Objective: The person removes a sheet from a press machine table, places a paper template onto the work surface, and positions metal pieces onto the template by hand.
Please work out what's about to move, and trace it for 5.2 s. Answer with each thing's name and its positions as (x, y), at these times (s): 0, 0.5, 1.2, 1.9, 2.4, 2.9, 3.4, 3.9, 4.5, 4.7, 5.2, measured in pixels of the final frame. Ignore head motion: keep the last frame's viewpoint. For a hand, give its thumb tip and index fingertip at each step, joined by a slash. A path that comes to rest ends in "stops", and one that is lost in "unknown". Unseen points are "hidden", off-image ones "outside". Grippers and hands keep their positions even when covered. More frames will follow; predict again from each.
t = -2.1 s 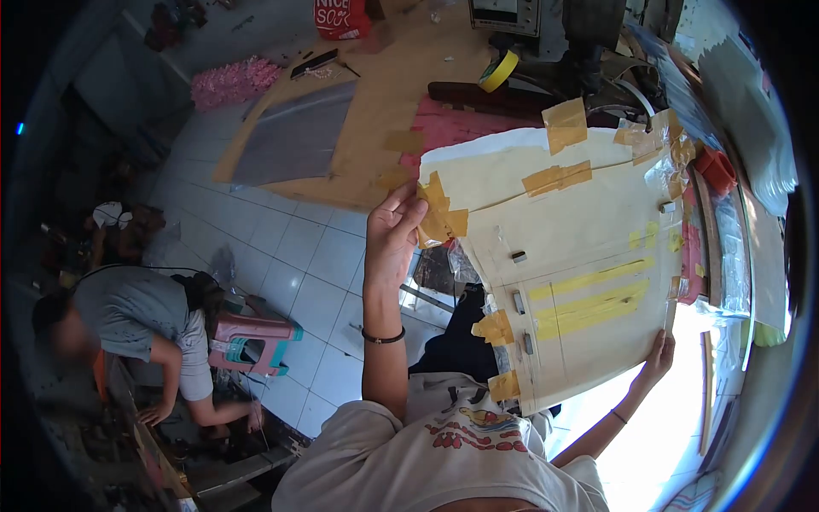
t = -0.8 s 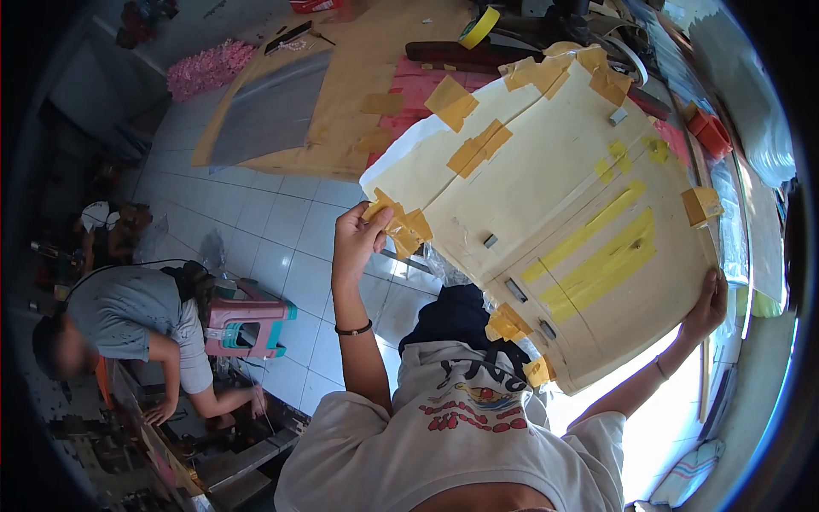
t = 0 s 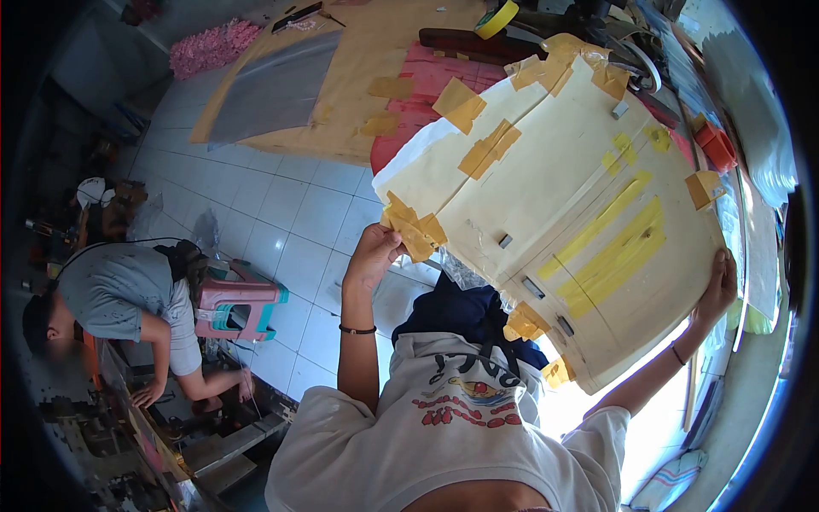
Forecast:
cream paper template with yellow and brown tape: (566, 207) (569, 206) (562, 204) (572, 193) (565, 200) (534, 210) (518, 238) (516, 237) (495, 238) (522, 202) (541, 159)
left hand: (395, 232)/(409, 224) (397, 226)/(399, 228) (396, 235)/(397, 231) (390, 245)/(387, 236) (396, 260)/(392, 253) (364, 289)/(364, 277) (392, 245)/(368, 210) (411, 201)/(401, 184) (376, 262)/(370, 245) (372, 221)/(368, 201) (397, 145)/(388, 116)
right hand: (721, 253)/(719, 245) (720, 247)/(720, 240) (724, 245)/(723, 240) (711, 221)/(708, 212) (688, 197)/(687, 191) (660, 177)/(659, 166) (639, 221)/(641, 204) (660, 238)/(662, 214) (607, 312)/(612, 295) (652, 282)/(664, 261) (669, 225)/(665, 204)

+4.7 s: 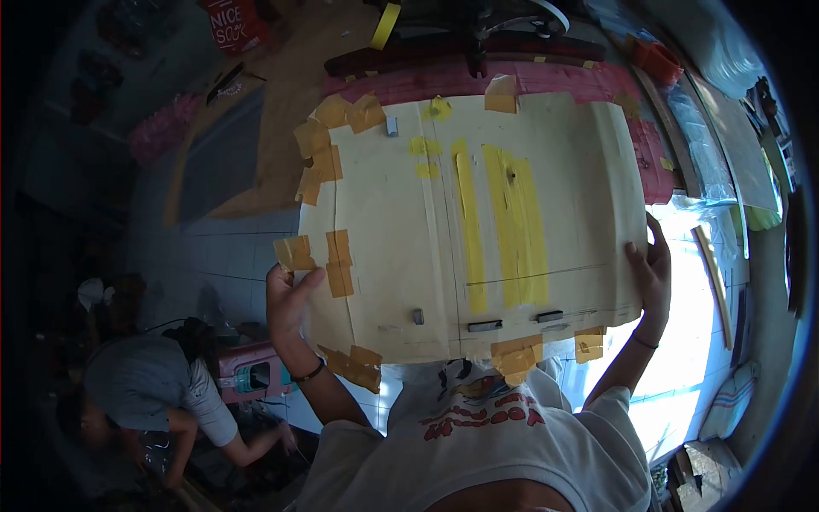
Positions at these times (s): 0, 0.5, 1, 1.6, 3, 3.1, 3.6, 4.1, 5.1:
cream paper template with yellow and brown tape: (454, 210) (462, 158) (460, 146) (459, 151) (458, 143) (463, 140) (478, 151) (475, 156) (525, 184)
left hand: (321, 272)/(314, 254) (320, 194)/(307, 167) (324, 185)/(311, 158) (323, 191)/(316, 166) (311, 190)/(315, 169) (310, 186)/(314, 165) (313, 171)/(313, 160) (309, 175)/(307, 170) (311, 170)/(311, 164)
right hand: (629, 243)/(639, 213) (632, 173)/(621, 152) (629, 163)/(617, 144) (636, 171)/(620, 149) (643, 172)/(627, 151) (645, 174)/(631, 153) (662, 205)/(660, 183) (666, 196)/(665, 176) (690, 281)/(711, 233)

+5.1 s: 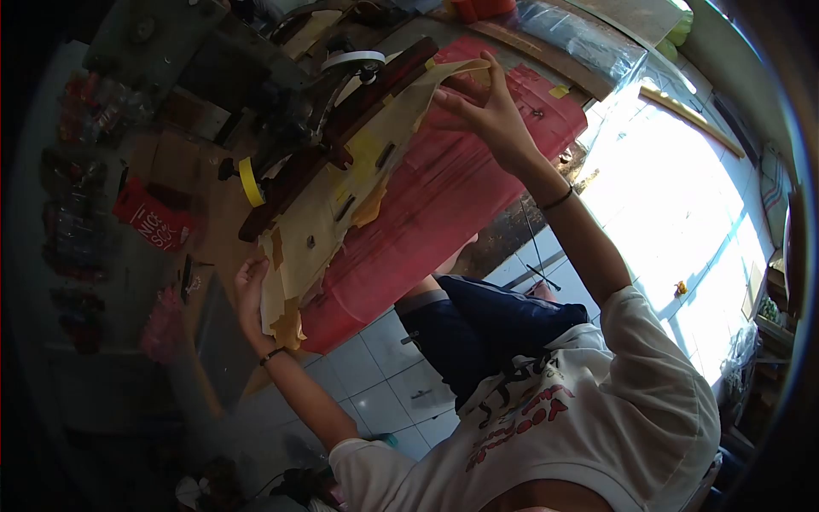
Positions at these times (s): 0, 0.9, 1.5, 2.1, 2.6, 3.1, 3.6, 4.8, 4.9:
cream paper template with yellow and brown tape: (346, 166) (343, 138) (332, 172) (328, 180) (326, 182) stops
left hand: (264, 260)/(265, 259) (261, 265)/(261, 261) (262, 262)/(261, 259) (261, 263)/(259, 259) (260, 252)/(256, 247) (263, 255)/(251, 253) stops
right hand: (444, 93)/(480, 57) (393, 62)/(397, 62) (470, 116)/(456, 99) (437, 82)/(440, 59) (438, 84)/(443, 76) stops

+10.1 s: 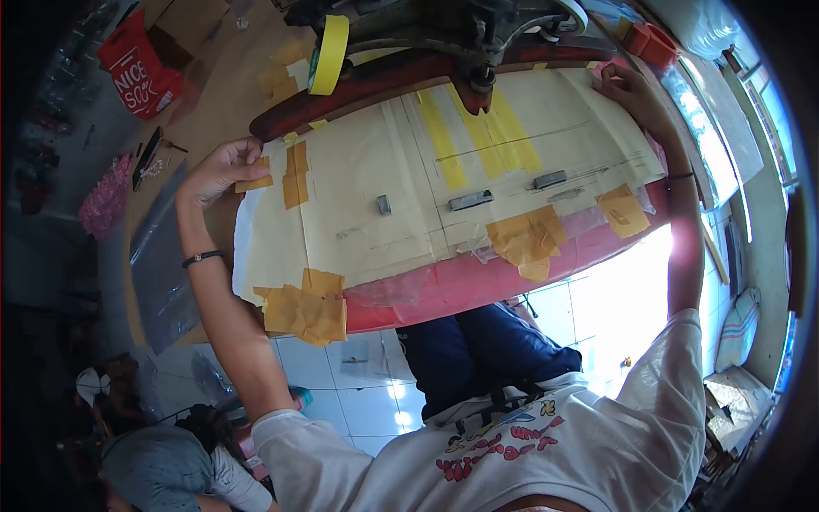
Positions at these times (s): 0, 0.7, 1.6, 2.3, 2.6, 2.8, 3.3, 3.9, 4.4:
cream paper template with yellow and brown tape: (424, 119) (425, 117) (423, 115) (417, 110) (416, 113) (413, 115) stops
left hand: (270, 172)/(246, 162) (271, 170)/(246, 162) (268, 177)/(247, 166) (267, 174)/(245, 163) (260, 178)/(236, 168) stops
right hand: (597, 85)/(613, 94) (596, 82)/(605, 89) (594, 84)/(607, 91) (600, 105)/(610, 95) (594, 104)/(610, 100) (590, 105)/(613, 105) stops

